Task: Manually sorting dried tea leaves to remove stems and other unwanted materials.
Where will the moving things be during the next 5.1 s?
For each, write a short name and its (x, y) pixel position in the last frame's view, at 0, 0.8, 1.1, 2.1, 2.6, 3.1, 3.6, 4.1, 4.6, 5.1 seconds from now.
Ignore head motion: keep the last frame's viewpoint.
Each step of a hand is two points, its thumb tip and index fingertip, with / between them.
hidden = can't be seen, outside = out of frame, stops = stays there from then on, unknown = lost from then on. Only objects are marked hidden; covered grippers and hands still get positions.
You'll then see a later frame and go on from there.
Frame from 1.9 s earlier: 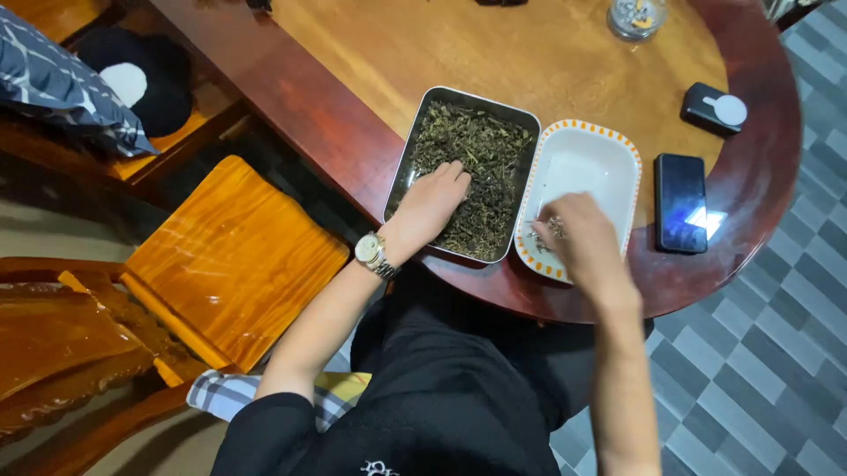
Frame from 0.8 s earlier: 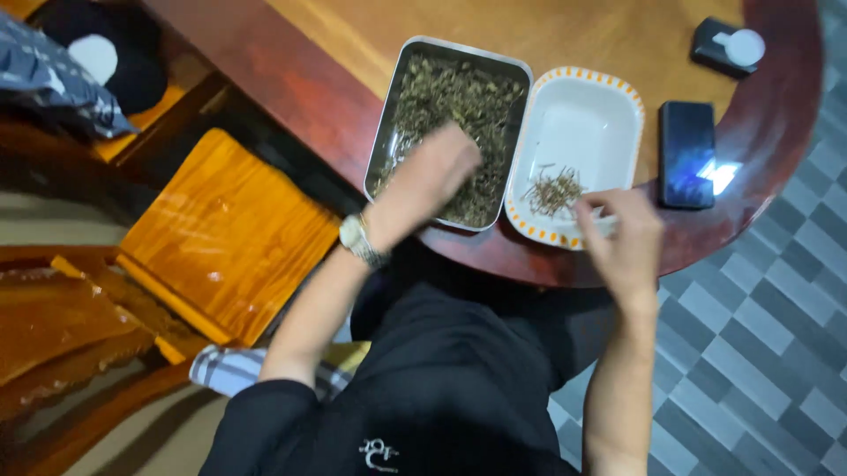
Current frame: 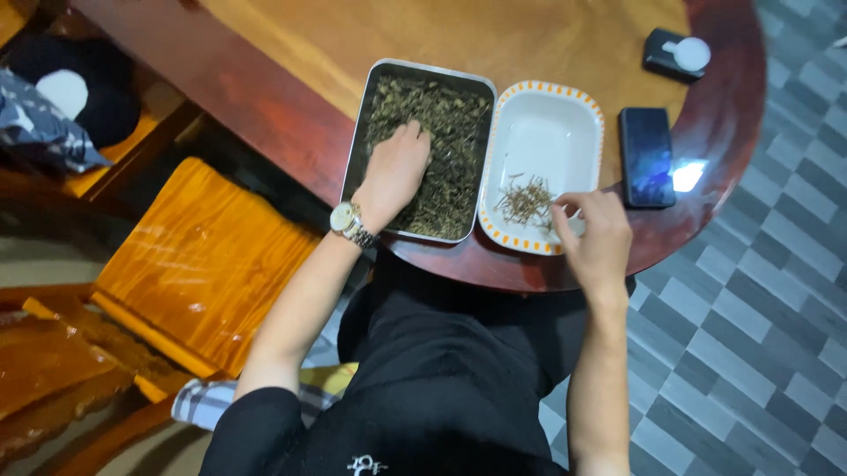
thin dried tea stem: hidden (429, 152) (507, 186) (562, 203) (557, 201) hidden hidden hidden hidden hidden
left hand: (426, 160)/(421, 149) (444, 156)/(441, 159) (502, 186)/(500, 186) (530, 208)/(540, 202) (511, 204)/(527, 201) (504, 200)/(526, 191) (385, 116)/(383, 123) (416, 129)/(420, 125) (410, 140)/(402, 139) (477, 105)/(474, 108)
right hand: (555, 208)/(559, 205) (530, 191)/(532, 189) (509, 191)/(514, 194) (564, 201)/(573, 207) (557, 202)/(567, 206) (542, 219)/(547, 220) (553, 199)/(561, 213) (611, 215)/(606, 232) (591, 210)/(592, 229) (584, 216)/(586, 233)

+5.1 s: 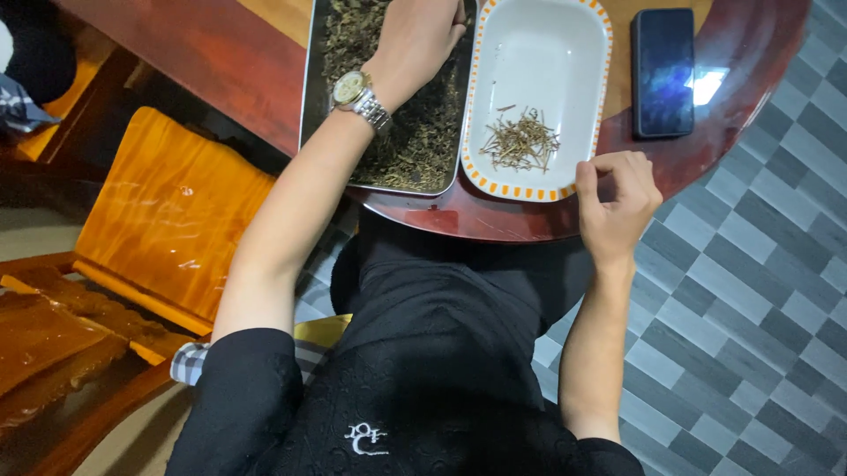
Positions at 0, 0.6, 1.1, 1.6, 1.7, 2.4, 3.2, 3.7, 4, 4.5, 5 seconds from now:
thin dried tea stem: hidden hidden (431, 123) (435, 145) (445, 142) hidden hidden hidden hidden hidden hidden
left hand: (457, 19)/(453, 24) (452, 15)/(452, 28) (427, 130)/(432, 125) (428, 153)/(428, 146) (429, 152)/(428, 146) (360, 154)/(342, 89) (356, 118)/(359, 104) (373, 109)/(370, 110) (370, 109)/(369, 111) (389, 144)/(389, 142) (373, 111)/(363, 110)
right hand: (586, 158)/(587, 177) (589, 161)/(589, 180) (454, 144)/(462, 145) (439, 143)/(445, 148) (446, 141)/(452, 146) (546, 147)/(551, 146) (533, 149)/(533, 158) (535, 148)/(535, 157) (529, 150)/(531, 159) (409, 146)/(414, 130) (514, 134)/(520, 148)

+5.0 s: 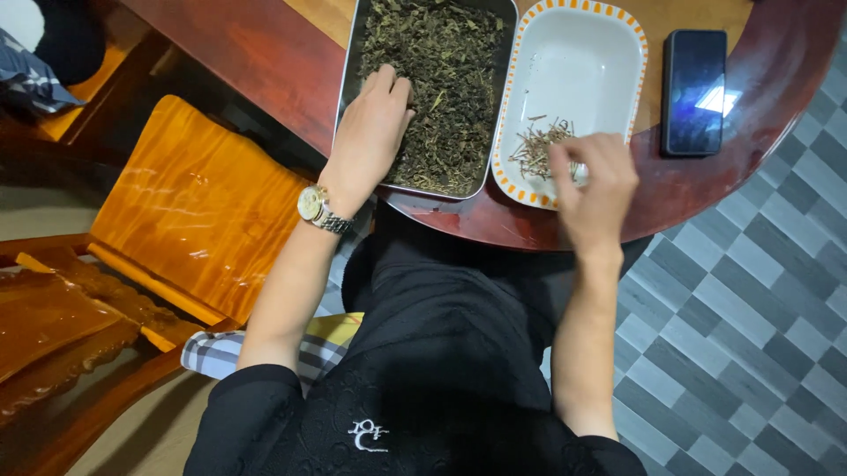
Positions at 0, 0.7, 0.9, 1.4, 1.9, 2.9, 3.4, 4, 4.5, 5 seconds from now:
left hand: (409, 113)/(401, 111) (430, 126)/(422, 130) (436, 145)/(431, 145) (441, 168)/(443, 168) (430, 146)/(425, 147) (448, 159)/(461, 159) (457, 152)/(456, 150) (377, 122)/(367, 121) (342, 125)/(363, 123) (340, 115)/(368, 119)
right hand: (552, 143)/(556, 158) (542, 159)/(540, 165) (490, 165)/(494, 163) (444, 163)/(445, 165) (534, 145)/(533, 150) (576, 157)/(572, 166) (471, 157)/(478, 153) (589, 147)/(588, 147) (568, 152)/(561, 156) (563, 152)/(559, 156)

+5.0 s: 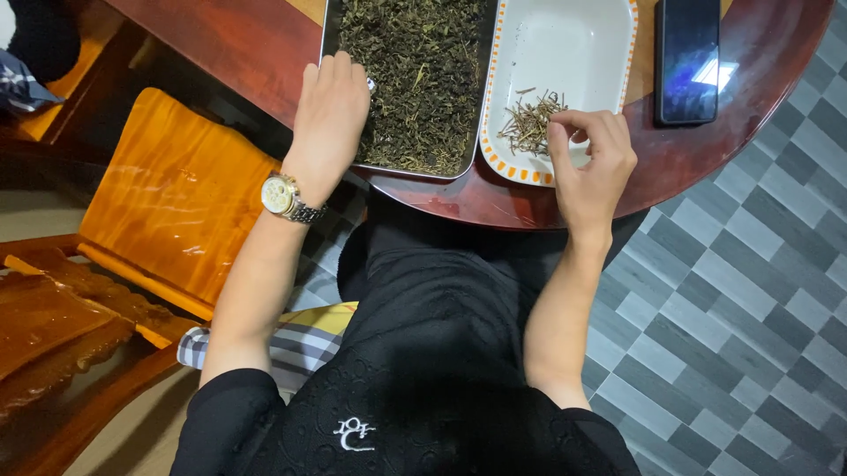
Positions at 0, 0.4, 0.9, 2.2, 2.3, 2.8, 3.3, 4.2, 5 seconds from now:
left hand: (323, 94)/(353, 97) (345, 99)/(350, 101) (327, 110)/(353, 111) (346, 94)/(349, 91) (335, 90)/(342, 85) (462, 107)/(457, 107) (557, 136)/(547, 133) (336, 98)/(348, 103) (494, 136)/(495, 131)
right hand: (556, 121)/(552, 125) (555, 123)/(550, 129) (555, 124)/(550, 130) (548, 124)/(551, 121) (547, 125)/(551, 122) (519, 130)/(523, 125) (596, 127)/(601, 133) (570, 124)/(567, 138) (493, 135)/(499, 134)

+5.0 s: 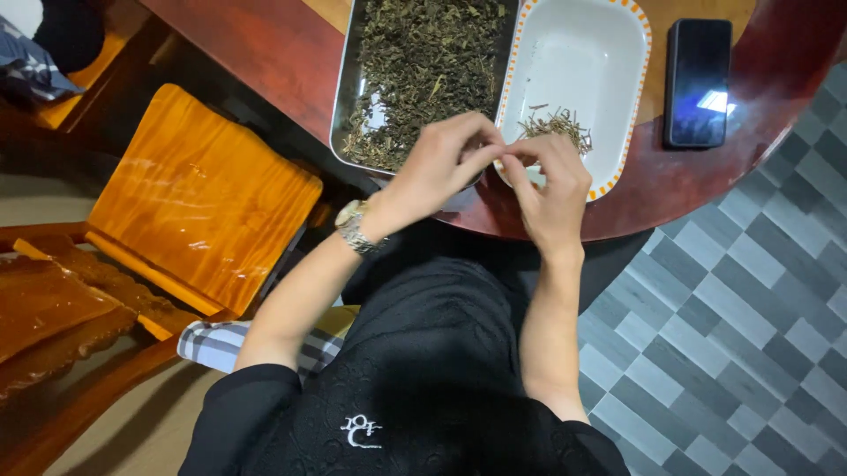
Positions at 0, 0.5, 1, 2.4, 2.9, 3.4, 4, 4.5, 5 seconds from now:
thin dried tea stem: hidden hidden hidden (469, 147) (493, 153) hidden hidden hidden hidden
left hand: (502, 151)/(504, 146) (332, 115)/(333, 118) (347, 143)/(357, 132) (460, 151)/(469, 132) (475, 159)/(478, 149) (364, 122)/(363, 127) (376, 120)/(377, 101) (345, 113)/(352, 116) (363, 116)/(360, 120)
right hand: (501, 149)/(507, 148) (594, 136)/(596, 139) (567, 142)/(565, 146) (468, 154)/(478, 144) (495, 149)/(496, 147) (569, 139)/(569, 126) (549, 139)/(552, 134) (549, 140)/(546, 140) (543, 141)/(544, 135)

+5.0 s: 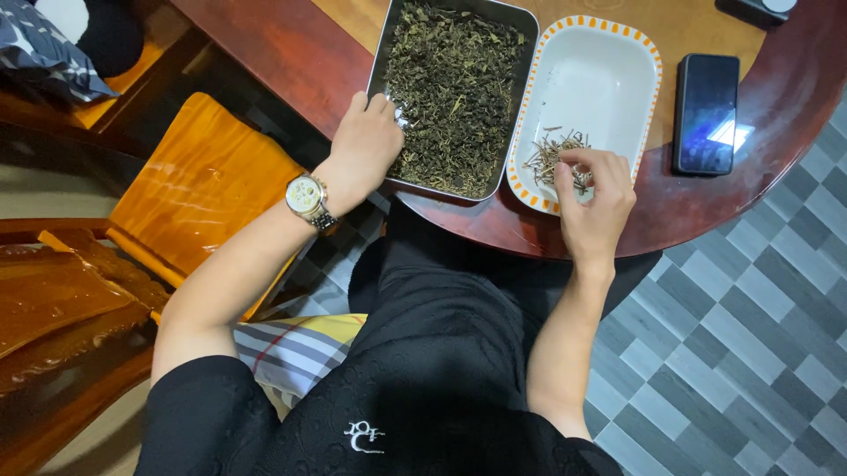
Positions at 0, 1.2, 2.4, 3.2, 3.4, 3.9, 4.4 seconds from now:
thin dried tea stem: hidden hidden (506, 155) (581, 167) (586, 167) (587, 166) hidden
left hand: (387, 131)/(385, 134) (384, 130)/(404, 116) (500, 152)/(498, 148) (584, 167)/(570, 171) (593, 169)/(573, 175) (590, 166)/(560, 176) (434, 136)/(429, 145)
right hand: (560, 160)/(561, 156) (564, 163)/(565, 155) (509, 169)/(518, 154) (577, 172)/(574, 171) (582, 176)/(577, 174) (585, 175)/(582, 174) (587, 166)/(590, 191)

